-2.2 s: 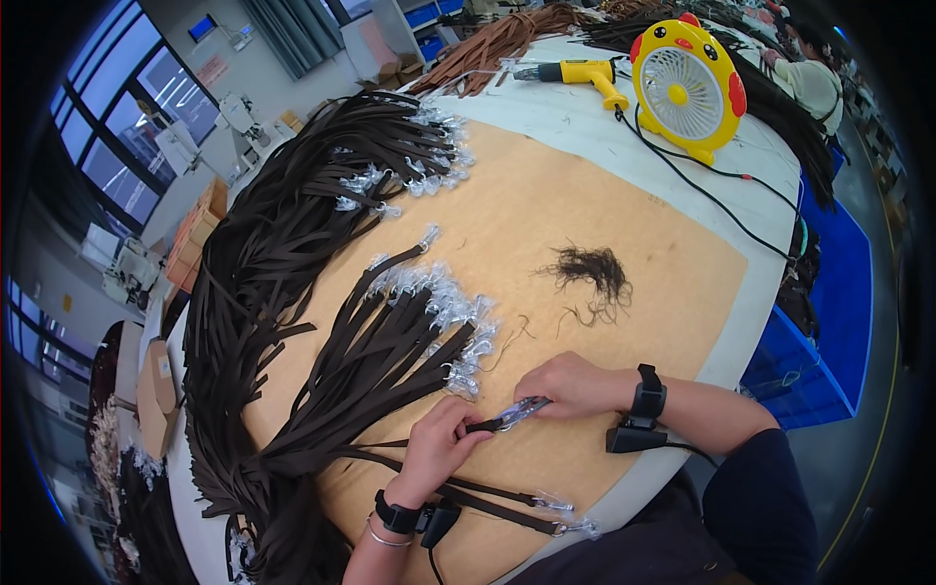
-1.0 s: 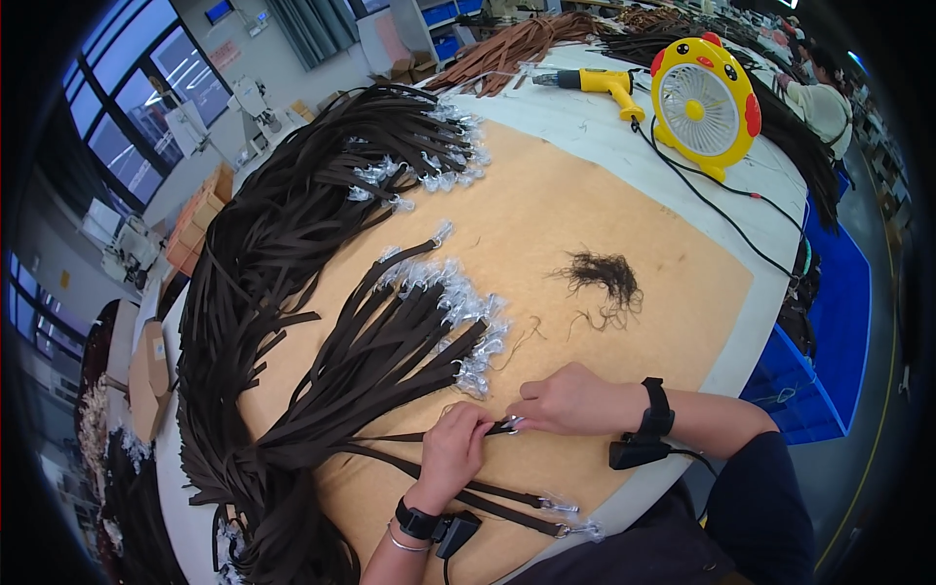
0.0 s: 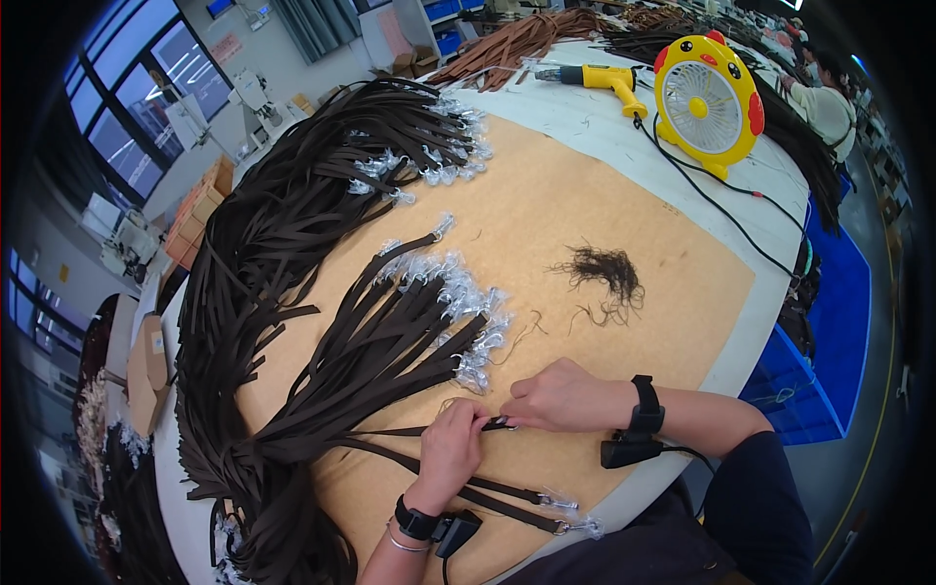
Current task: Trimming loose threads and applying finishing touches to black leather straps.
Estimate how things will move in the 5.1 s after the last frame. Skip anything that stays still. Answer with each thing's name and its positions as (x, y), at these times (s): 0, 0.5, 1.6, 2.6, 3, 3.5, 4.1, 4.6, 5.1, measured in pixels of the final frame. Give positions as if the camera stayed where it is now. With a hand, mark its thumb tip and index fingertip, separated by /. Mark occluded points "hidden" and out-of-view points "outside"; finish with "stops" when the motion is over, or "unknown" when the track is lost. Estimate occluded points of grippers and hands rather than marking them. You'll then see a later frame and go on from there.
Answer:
small metal thread snips: (510, 421) (532, 417) (495, 414) (543, 333) (518, 391) (510, 406) stops
black leather strap with clasp: (491, 424) (479, 435) (485, 476) stops
black leather strap with clasp: hidden hidden (440, 375) (487, 418) (488, 417) (498, 414) stops
left hand: (480, 418)/(479, 415) (454, 409)/(470, 388) (420, 379)/(423, 361) (501, 419)/(493, 370) (492, 429)/(479, 410) (495, 420)/(489, 416) (489, 414)/(483, 407) (494, 419)/(491, 412) (492, 416)/(490, 411)
right hand: (513, 426)/(522, 415) (529, 438)/(519, 423) (513, 393)/(480, 384) (539, 330)/(530, 317) (516, 417)/(514, 394) (526, 423)/(520, 403) (526, 419)/(527, 408) stops

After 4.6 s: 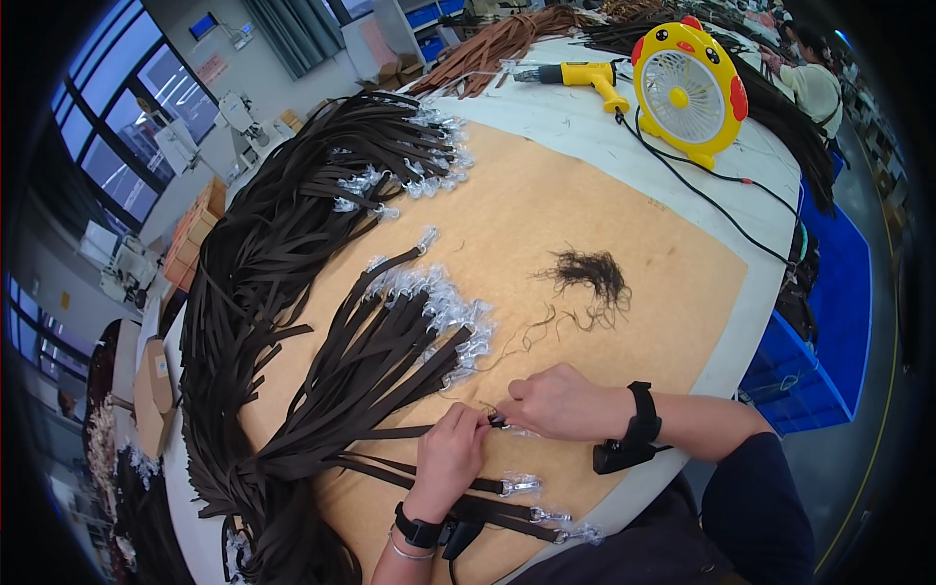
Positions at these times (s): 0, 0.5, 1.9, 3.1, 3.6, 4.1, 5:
small metal thread snips: (499, 417) (497, 416) (508, 420) (497, 421) (496, 420) (499, 418) (507, 397)
black leather strap with clasp: (491, 423) (491, 422) (495, 422) (486, 427) (485, 425) (486, 425) (470, 426)
left hand: (486, 428)/(483, 422) (483, 425)/(481, 421) (492, 427)/(499, 408) (476, 429)/(477, 423) (477, 424)/(477, 420) (483, 430)/(480, 421) (436, 407)/(434, 373)
right hand: (519, 422)/(517, 413) (514, 423)/(520, 413) (526, 425)/(516, 412) (510, 430)/(500, 415) (509, 426)/(508, 417) (513, 427)/(507, 414) (498, 414)/(495, 398)

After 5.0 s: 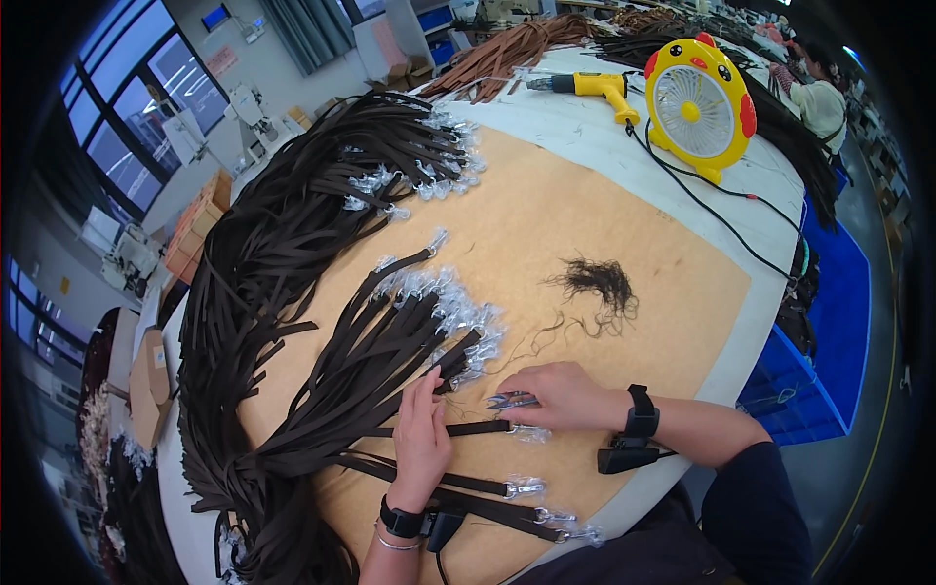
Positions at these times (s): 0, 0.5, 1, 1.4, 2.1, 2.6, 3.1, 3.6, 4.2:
small metal thread snips: (513, 401) (503, 407) (516, 396) (516, 393) (508, 428) (508, 433) (503, 433) (520, 428) (528, 410)
black leather strap with clasp: (475, 429) (486, 434) (489, 436) (497, 433) (494, 433) (494, 436) (492, 436) (483, 427) (473, 417)
left hand: (442, 408)/(442, 375) (474, 439)/(468, 425) (493, 449)/(486, 432) (500, 440)/(497, 429) (486, 430)/(482, 426) (485, 430)/(483, 426) (483, 430)/(482, 426) (468, 398)/(466, 396) (446, 411)/(448, 381)
right hand: (504, 417)/(501, 401) (505, 419)/(506, 410) (511, 409)/(508, 397) (509, 407)/(502, 391) (521, 436)/(509, 424) (522, 440)/(512, 429) (515, 440)/(509, 429) (533, 432)/(530, 419) (522, 425)/(527, 417)

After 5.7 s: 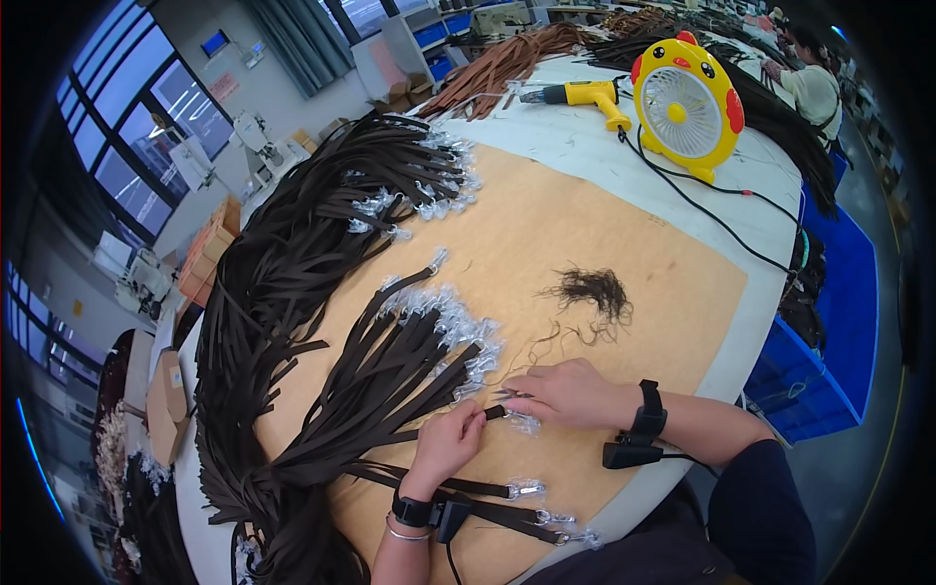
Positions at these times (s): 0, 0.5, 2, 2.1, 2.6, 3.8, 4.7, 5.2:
small metal thread snips: (515, 393) (498, 412) (516, 440) (517, 445) (525, 451) (516, 437) (544, 331) (509, 408)
black leather strap with clasp: (491, 414) (479, 416) (470, 439) (470, 440) (473, 454) (455, 488) (460, 486) (486, 466)
left hand: (481, 418)/(478, 419) (484, 411)/(485, 412) (455, 416)/(459, 410) (440, 408)/(446, 386) (458, 438)/(456, 416) (430, 490)/(430, 489) (424, 478)/(426, 477) (421, 417)/(415, 402)
right hand: (514, 409)/(518, 392) (524, 415)/(523, 406) (534, 435)/(526, 423) (535, 434)/(526, 424) (542, 452)/(533, 433) (527, 435)/(514, 424) (562, 331)/(551, 317) (523, 409)/(511, 401)

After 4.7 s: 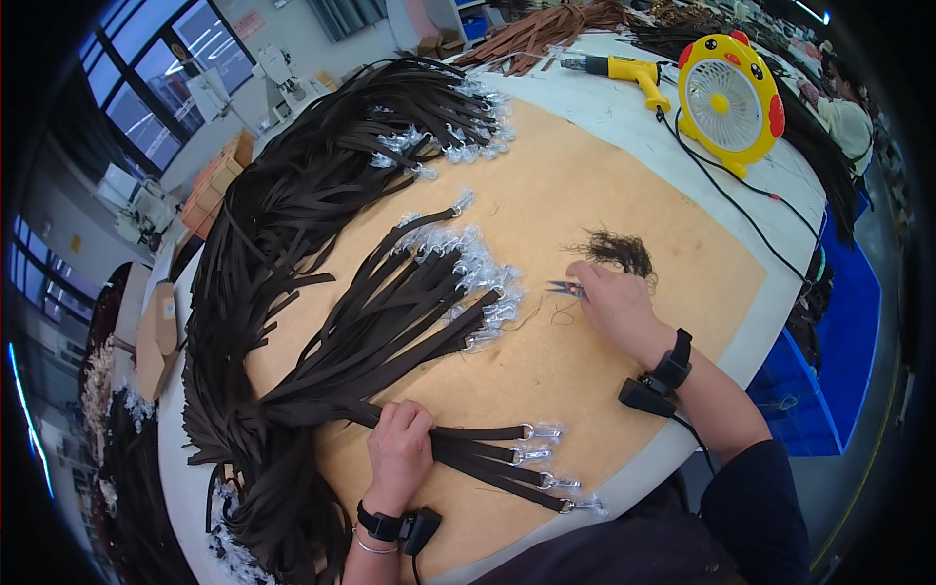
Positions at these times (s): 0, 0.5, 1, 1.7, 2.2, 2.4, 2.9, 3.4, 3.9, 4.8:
small metal thread snips: (567, 288) (522, 363) (563, 297) (534, 367) (529, 368) (529, 368) (527, 369) (522, 371) (538, 364) (545, 381)
black leather strap with clasp: (486, 433) (508, 418) stops
black leather strap with clasp: hidden (446, 351) (506, 383) (515, 371) (516, 371) (518, 372) (516, 373) (513, 375) (505, 371) (519, 371)
left hand: (424, 427)/(426, 427) (428, 362)/(424, 346) (488, 377)/(483, 380) (518, 379)/(509, 370) (510, 370)/(505, 367) (509, 369)/(505, 368) (507, 373)/(505, 369) (504, 373)/(501, 370) (511, 388)/(507, 386) (519, 376)/(531, 362)
right hand: (585, 292)/(577, 275) (536, 366)/(525, 356) (551, 295)/(548, 294) (544, 380)/(543, 361) (544, 382)/(544, 365) (541, 381)/(544, 365) (542, 382)/(552, 370) (537, 381)/(544, 370) (541, 379)/(551, 360) (553, 368)/(554, 365)

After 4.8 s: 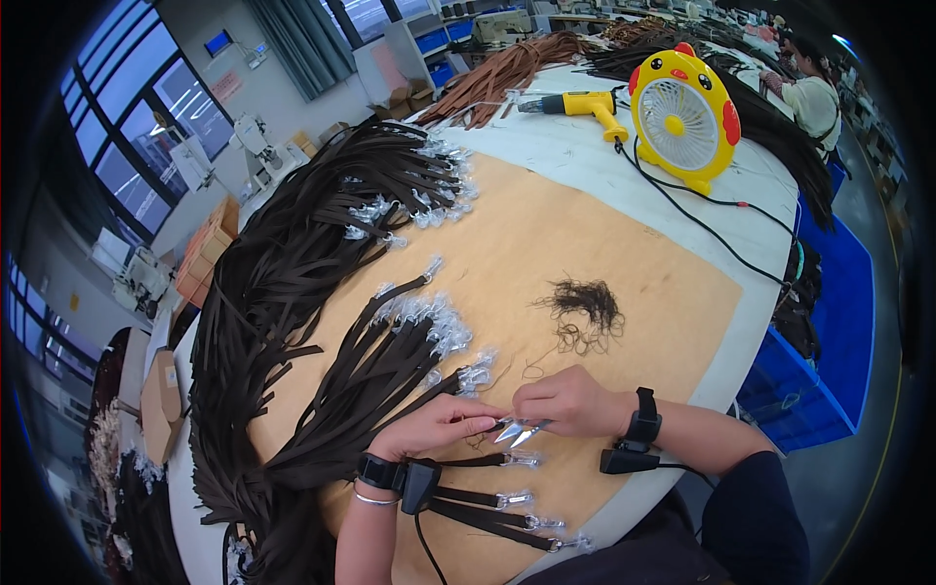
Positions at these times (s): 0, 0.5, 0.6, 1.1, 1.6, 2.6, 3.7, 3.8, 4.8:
small metal thread snips: (519, 431) (530, 422) (529, 411) (518, 432) (511, 435) (508, 437) hidden hidden hidden
black leather strap with clasp: (474, 462) (474, 462) (474, 462) (474, 462) (474, 462) (474, 462) (474, 462) (474, 462) (476, 487)
black leather strap with clasp: (494, 424) (498, 439) (503, 438) (502, 440) (501, 439) (498, 442) (460, 458) (466, 457) (483, 469)
left hand: (494, 429)/(507, 413) (496, 440)/(501, 430) (495, 437)/(498, 432) (498, 435)/(495, 431) (495, 442)/(492, 438) (491, 436)/(488, 433) (420, 471)/(418, 459) (420, 474)/(418, 463) (456, 524)/(455, 479)
right hand: (526, 419)/(526, 416) (534, 433)/(530, 425) (525, 424)/(521, 410) (526, 441)/(521, 425) (524, 444)/(525, 429) (520, 442)/(526, 432) (499, 454)/(473, 440) (513, 437)/(489, 420) (516, 418)/(506, 410)

